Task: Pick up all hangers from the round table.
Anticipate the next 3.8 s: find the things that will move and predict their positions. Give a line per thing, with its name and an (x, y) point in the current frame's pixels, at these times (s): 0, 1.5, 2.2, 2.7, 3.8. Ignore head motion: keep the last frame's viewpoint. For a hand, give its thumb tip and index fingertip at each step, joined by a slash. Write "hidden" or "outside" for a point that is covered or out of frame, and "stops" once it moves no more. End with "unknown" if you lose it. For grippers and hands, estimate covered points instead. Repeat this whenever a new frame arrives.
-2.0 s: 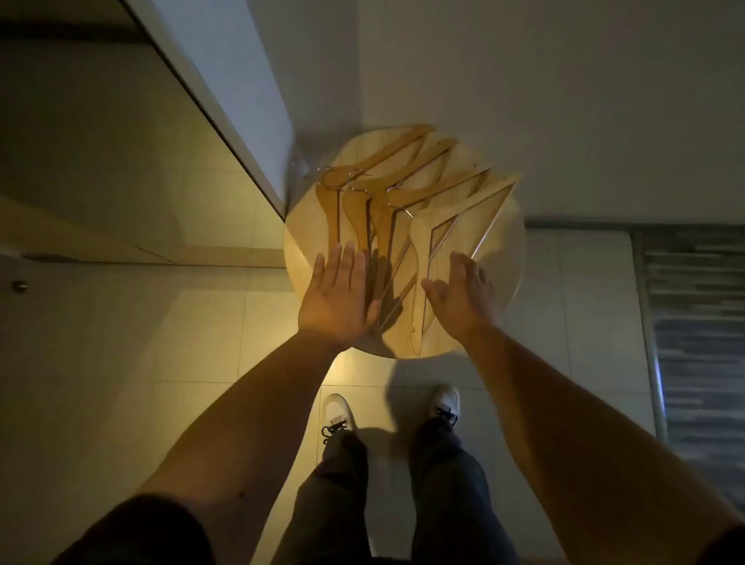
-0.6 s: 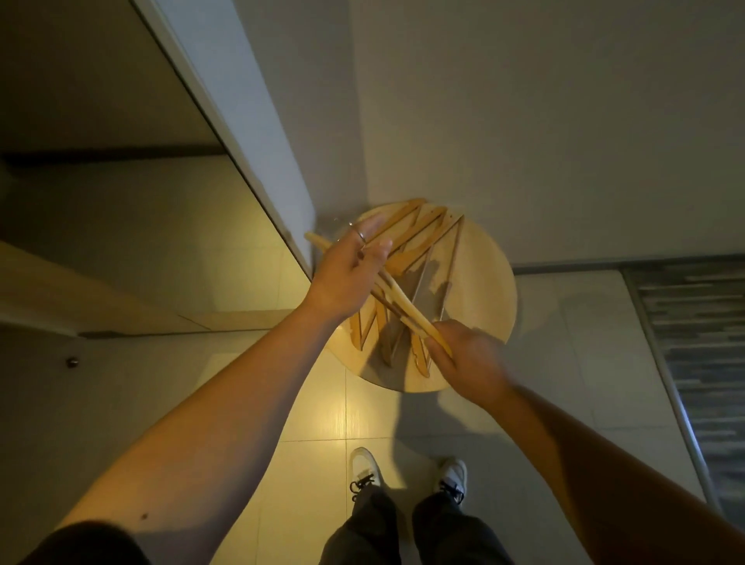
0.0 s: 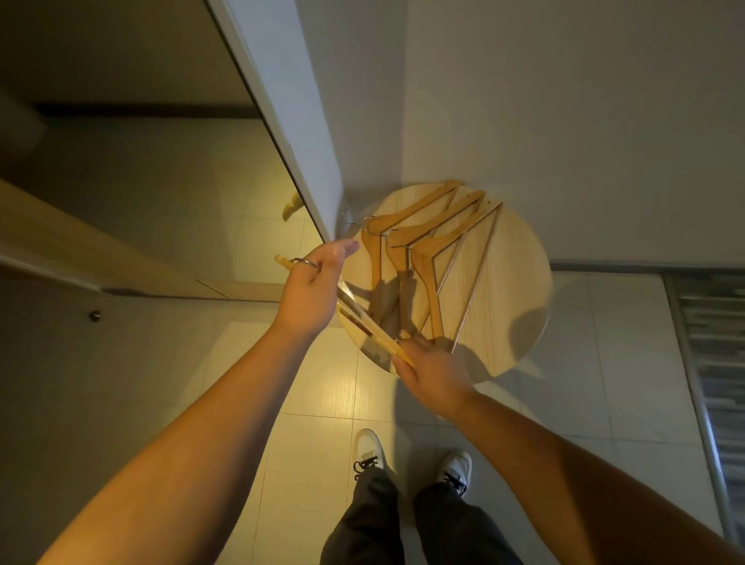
pale wooden hanger: (352, 312) (380, 335) (375, 344) (331, 355) (353, 342)
brown wooden hanger: (448, 266) (430, 269) (381, 308) (343, 348) (366, 338)
brown wooden hanger: (419, 248) (419, 248) (419, 248) (416, 254) (415, 278)
left hand: (339, 250)/(359, 245) (390, 231)/(392, 204) (357, 235)/(378, 226) (301, 279)/(325, 274) (324, 232)/(339, 208)
right hand: (395, 352)/(396, 345) (473, 333)/(465, 339) (435, 349)/(428, 358) (403, 305)/(411, 310) (472, 338)/(469, 342)

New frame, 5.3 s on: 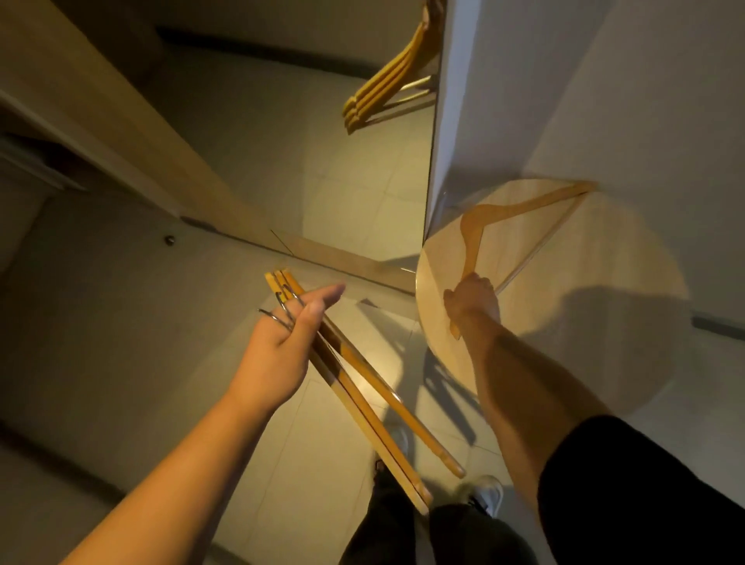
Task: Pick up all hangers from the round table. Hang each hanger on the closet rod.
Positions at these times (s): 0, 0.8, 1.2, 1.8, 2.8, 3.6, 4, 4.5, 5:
pale wooden hanger: (339, 390) (357, 412) (503, 502) outside outside outside outside outside outside
brown wooden hanger: (349, 384) (373, 404) (527, 491) (462, 561) outside outside outside outside outside
brown wooden hanger: (367, 373) (399, 395) (557, 482) (482, 543) outside outside outside outside outside
brown wooden hanger: (498, 237) outside hidden hidden outside outside outside outside outside
left hand: (317, 300)/(343, 282) (342, 255)/(381, 235) (477, 251)/(514, 201) (361, 338)/(403, 314) outside outside outside outside outside
right hand: (448, 289)/(466, 289) (647, 377)/(647, 392) (698, 461)/(717, 496) (558, 510)/(554, 496) outside outside outside outside outside

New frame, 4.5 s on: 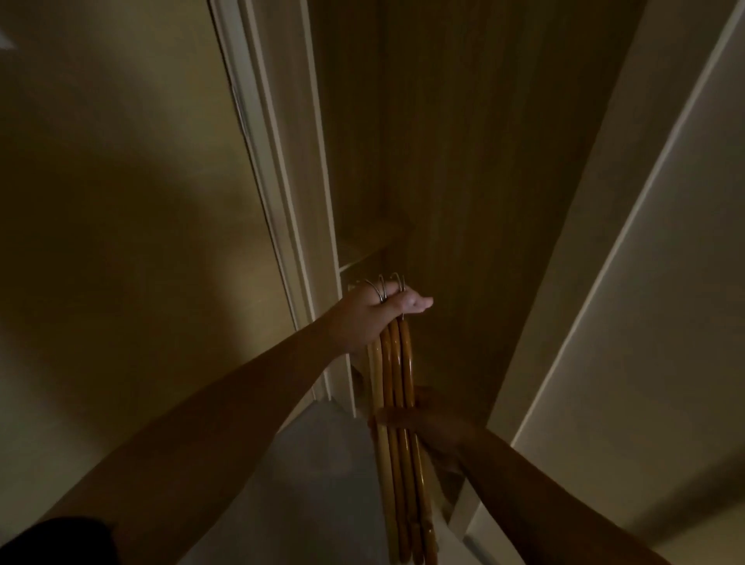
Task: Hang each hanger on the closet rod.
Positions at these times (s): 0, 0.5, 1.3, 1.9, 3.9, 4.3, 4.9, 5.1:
pale wooden hanger: (378, 402) (384, 245) outside hidden outside outside outside outside
brown wooden hanger: (389, 402) (392, 246) outside hidden outside outside outside outside
brown wooden hanger: (399, 400) (400, 247) outside hidden outside outside outside outside
brown wooden hanger: (410, 397) (401, 236) outside hidden outside outside outside outside
left hand: (412, 294)/(426, 304) (423, 160)/(435, 174) outside unknown
right hand: (378, 419)/(376, 409) (384, 254)/(386, 253) outside unknown

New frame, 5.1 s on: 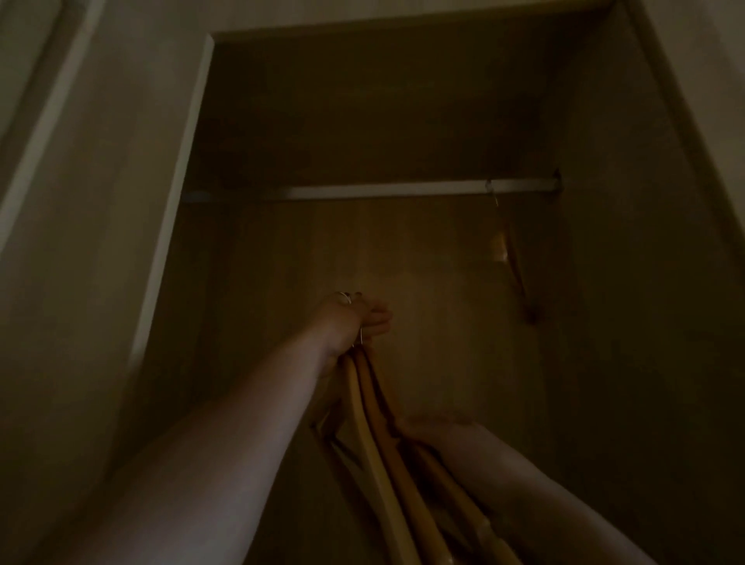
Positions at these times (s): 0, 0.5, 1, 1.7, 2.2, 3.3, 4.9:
pale wooden hanger: (360, 431) (317, 406) (262, 395) (244, 417) (275, 474) (331, 466) (265, 445)
brown wooden hanger: (378, 429) (333, 405) (275, 394) (255, 414) (296, 472) (391, 459) (399, 264)
brown wooden hanger: (400, 425) (391, 300) (331, 247) (302, 264) stops
left hand: (371, 293)/(389, 309) (329, 271)/(341, 282) (285, 288)/(300, 297) (271, 298)/(284, 311) (293, 300)/(305, 316) (344, 302)/(351, 330) (280, 337)/(295, 341)
right hand: outside (395, 294)/(387, 307) (330, 227)/(325, 239) (321, 229)/(303, 258) (311, 406)/(292, 439) (412, 430)/(394, 467) (459, 236)/(433, 248)

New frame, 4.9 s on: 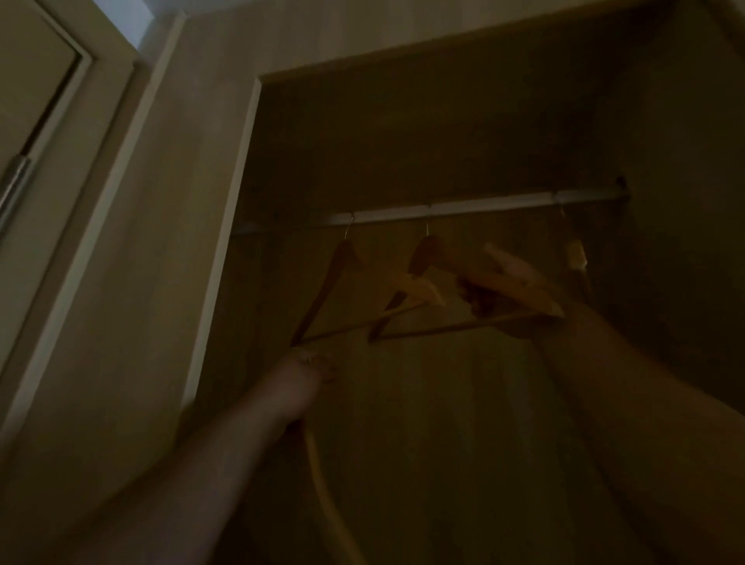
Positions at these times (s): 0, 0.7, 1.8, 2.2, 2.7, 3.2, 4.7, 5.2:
pale wooden hanger: (315, 483) (355, 518) (454, 324) (428, 282) (408, 282) (400, 272) (392, 277) (408, 275)
brown wooden hanger: (448, 285) (426, 276) stops
left hand: (327, 366)/(342, 370) (356, 352)/(370, 359) (349, 416)/(331, 422) (345, 405)/(335, 384) (324, 416)/(305, 377) (324, 415)/(304, 376) (348, 341)/(331, 297) (372, 321)/(377, 300)
right hand: (515, 254)/(484, 267) outside/(337, 550) (460, 300)/(448, 328) (425, 259)/(412, 273) (417, 263)/(406, 275) (411, 252)/(402, 264) (422, 224)/(435, 240) (378, 315)/(389, 312)

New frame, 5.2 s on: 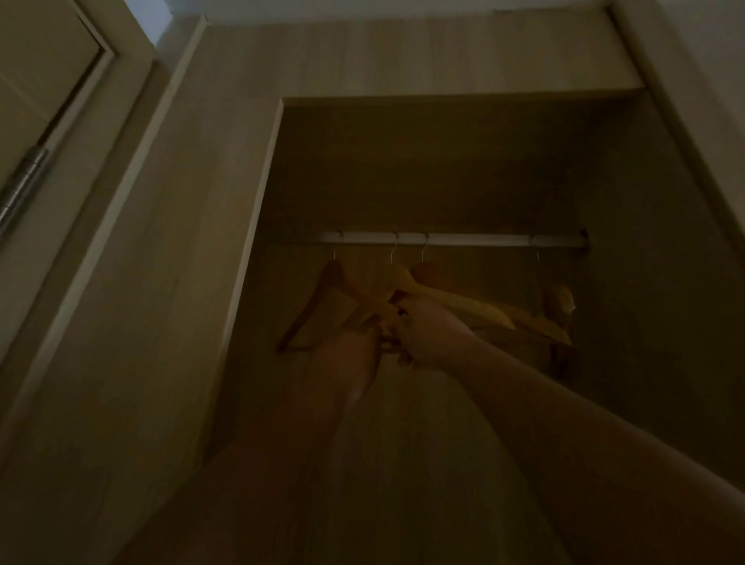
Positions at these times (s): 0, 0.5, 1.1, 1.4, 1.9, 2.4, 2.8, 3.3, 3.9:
pale wooden hanger: (413, 301) (414, 301) (414, 302) (416, 304) (431, 305) (461, 306) (452, 305) (432, 303) (430, 303)
brown wooden hanger: (454, 303) (454, 303) (454, 303) (454, 303) (454, 303) (504, 304) (507, 305) (508, 304) (514, 308)
left hand: (374, 338)/(376, 319) (353, 340)/(360, 332) (349, 373)/(353, 352) (429, 392)/(435, 347) (453, 334)/(455, 324) (493, 346)/(490, 355) (478, 338)/(480, 330) (447, 337)/(447, 331) (436, 343)/(442, 317)
right hand: (385, 335)/(392, 332) (385, 283)/(391, 288) (459, 298)/(462, 307) (468, 311)/(476, 313) (483, 315)/(488, 322) (528, 318)/(532, 325) (500, 309)/(517, 323) (516, 294)/(514, 295) (553, 313)/(549, 322)

